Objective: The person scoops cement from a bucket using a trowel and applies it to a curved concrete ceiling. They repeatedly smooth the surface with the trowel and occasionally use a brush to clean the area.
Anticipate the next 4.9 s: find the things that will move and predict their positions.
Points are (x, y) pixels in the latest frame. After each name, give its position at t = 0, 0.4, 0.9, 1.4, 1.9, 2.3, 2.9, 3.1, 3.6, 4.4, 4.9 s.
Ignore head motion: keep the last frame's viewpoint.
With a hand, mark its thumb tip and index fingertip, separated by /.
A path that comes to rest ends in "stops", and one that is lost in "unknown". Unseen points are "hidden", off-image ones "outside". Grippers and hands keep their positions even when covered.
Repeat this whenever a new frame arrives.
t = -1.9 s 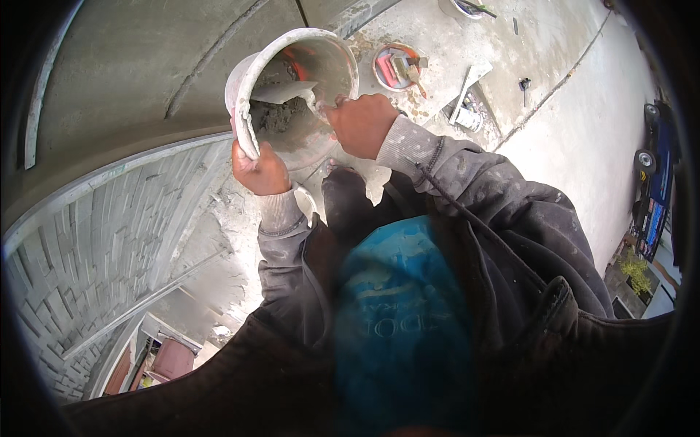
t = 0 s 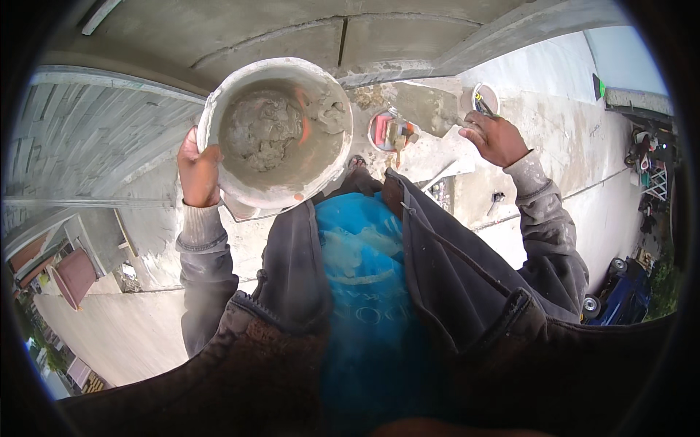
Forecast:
cement-coated mortar bucket: (276, 133) (278, 112) (233, 98) (218, 109) (187, 92) (182, 70) (187, 47) stops
steel trowel with wooden handle: (446, 151) (343, 110) (290, 113) outside outside outside outside outside outside outside (233, 3)
left hand: (217, 152)/(217, 127) (245, 129)/(234, 87) (197, 129)/(191, 105) (191, 133)/(187, 112) (161, 97)/(159, 80) (154, 52)/(156, 44) (151, 30)/(155, 14) (149, 34)/(155, 13) (150, 34)/(156, 13) (148, 37)/(153, 18) (145, 44)/(145, 37)
right hand: (461, 129)/(461, 125) (397, 108)/(397, 89) (330, 104)/(335, 127) outside unknown

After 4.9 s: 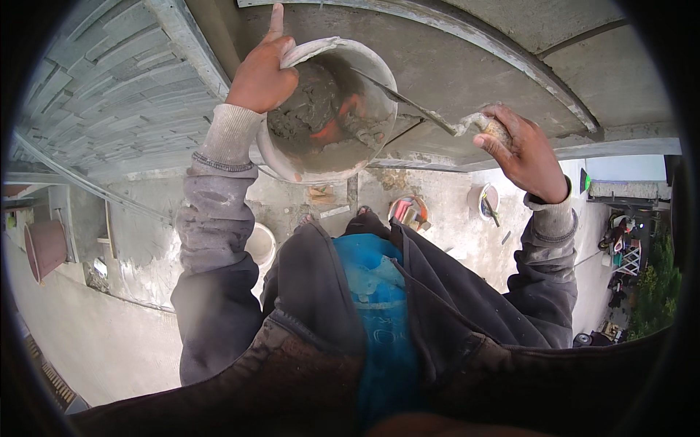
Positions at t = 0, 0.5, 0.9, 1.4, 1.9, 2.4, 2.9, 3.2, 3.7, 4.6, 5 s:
cement-coated mortar bucket: (327, 110) (348, 154) (364, 154) (347, 154) (353, 114) (346, 111) (342, 111) stops
steel trowel with wooden handle: (419, 109) (392, 144) (368, 176) (420, 92) (350, 2) (359, 8) (359, 2) (363, 9) outside outside (456, 74)
left hand: (283, 71)/(286, 62) (308, 142)/(316, 108) (331, 117)/(338, 107) (297, 138)/(305, 115) (313, 84)/(316, 69) (312, 72)/(320, 46) (305, 69)/(314, 48) (304, 67)/(313, 45) (307, 66)/(317, 48) (306, 67)/(313, 50) (298, 65)/(304, 49)
right hand: (480, 134)/(487, 113) (437, 160)/(445, 143) (413, 187)/(414, 181) (471, 123)/(471, 96) (429, 19)/outside (427, 32)/(426, 6) (430, 12)/outside (443, 17)/outside outside (445, 13)/outside (512, 96)/(515, 72)

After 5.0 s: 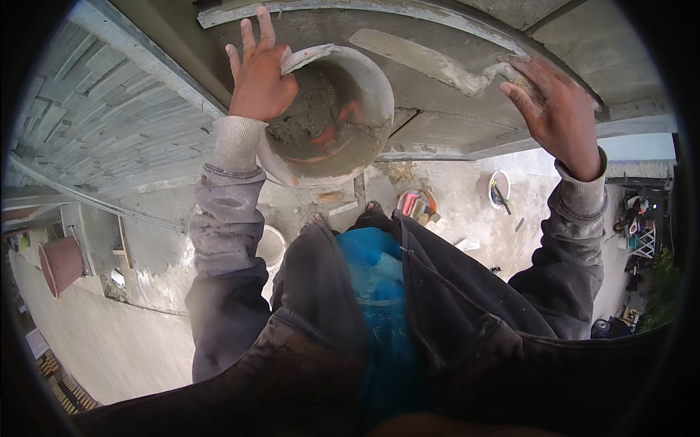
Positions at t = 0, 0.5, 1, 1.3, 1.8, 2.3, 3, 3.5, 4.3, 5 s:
cement-coated mortar bucket: (326, 116) (349, 133) (359, 131) (354, 134) (348, 139) (365, 122) (369, 119) (368, 119) (397, 130) (389, 140)
steel trowel with wooden handle: (435, 63) (381, 132) (343, 166) (359, 167) (396, 23) (394, 7) (398, 11) (430, 15) (393, 145) (435, 142)
left hand: (277, 72)/(282, 55) (308, 125)/(312, 107) (305, 152)/(299, 142) (298, 160)/(293, 145) (305, 124)/(317, 101) (325, 80)/(338, 62) (333, 77)/(343, 55) (330, 72)/(341, 58) (349, 138)/(354, 117) (340, 143)/(341, 122)
right hand: (499, 82)/(501, 54) (414, 156)/(422, 146) (380, 180)/(388, 165) (402, 190)/(393, 199) (476, 50)/(480, 24) (465, 23)/(467, 1) (478, 27)/(477, 5) (498, 38)/(498, 18) (432, 170)/(437, 162) (469, 184)/(458, 177)

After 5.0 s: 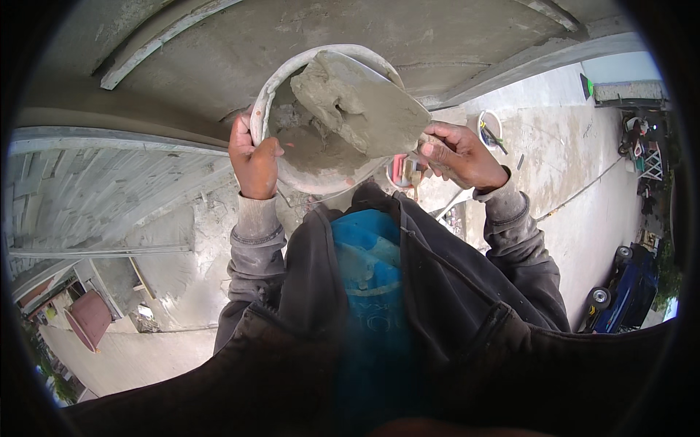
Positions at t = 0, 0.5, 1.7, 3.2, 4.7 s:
cement-coated mortar bucket: (326, 122) (316, 118) (318, 106) stops
steel trowel with wooden handle: (374, 109) outside outside (167, 35) (451, 80)
left hand: (275, 143)/(269, 121) (260, 100)/(271, 77) (265, 70)/(276, 48) (276, 67)/(281, 48) (262, 115)/(263, 97)
right hand: (425, 146)/(414, 140) outside outside outside (497, 129)/(499, 110)

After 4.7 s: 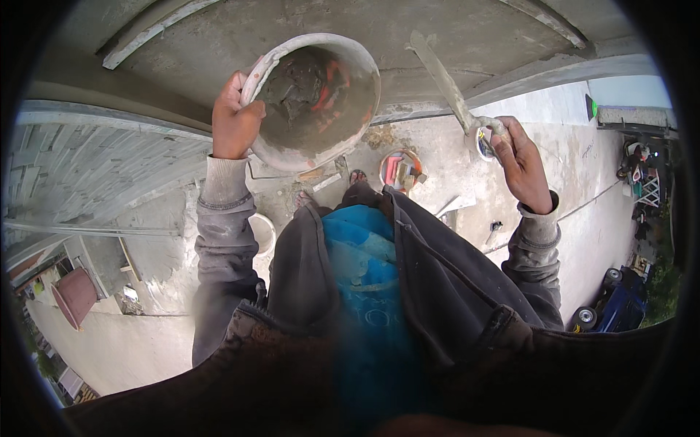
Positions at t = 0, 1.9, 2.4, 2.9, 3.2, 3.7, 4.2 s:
cement-coated mortar bucket: (313, 102) (316, 153) (297, 165) (284, 194) (248, 211) (241, 198) (249, 183)
steel trowel with wooden handle: (446, 85) (444, 104) (337, 63) (355, 90) (354, 166) (281, 193) (246, 203)
left hand: (256, 105)/(258, 88) (258, 144)/(262, 127) (240, 204)/(234, 199) (245, 227)/(234, 219) (215, 231)/(206, 226) (213, 239)/(200, 242) (224, 239)/(210, 235)
right hand: (489, 137)/(493, 119) (457, 131)/(461, 119) (328, 127)/(340, 112) (352, 148)/(363, 129) (405, 178)/(393, 165) (328, 222)/(326, 198) (299, 219)/(295, 197)

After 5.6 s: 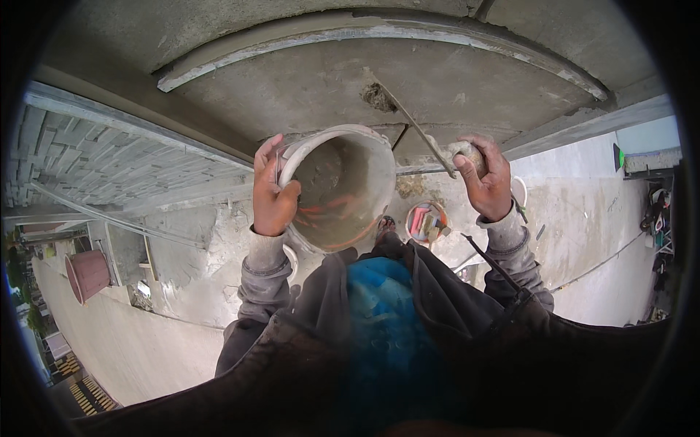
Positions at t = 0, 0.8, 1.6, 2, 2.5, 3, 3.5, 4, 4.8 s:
cement-coated mortar bucket: (337, 188) (351, 154) (361, 151) (361, 152) (361, 151) (361, 150) (362, 152) (359, 150) (364, 152)
steel trowel with wooden handle: (421, 133) (406, 43) (456, 52) (438, 33) (431, 40) (398, 34) (309, 49) (248, 52) (498, 121)
left hand: (291, 187)/(293, 154) (317, 113)/(329, 95) (327, 110)/(336, 89) (331, 108)/(338, 93) (330, 109)/(340, 93) (333, 110)/(342, 94) (347, 112)/(348, 99) (350, 107)/(348, 98) (323, 119)/(326, 101)
right hand: (453, 164)/(457, 140) (450, 82)/(457, 67) (520, 68)/(520, 47) (505, 40)/(504, 28) (495, 46)/(491, 26) (457, 24)/(450, 12) (378, 33)/(385, 11) (306, 26)/(320, 14) (545, 155)/(551, 137)

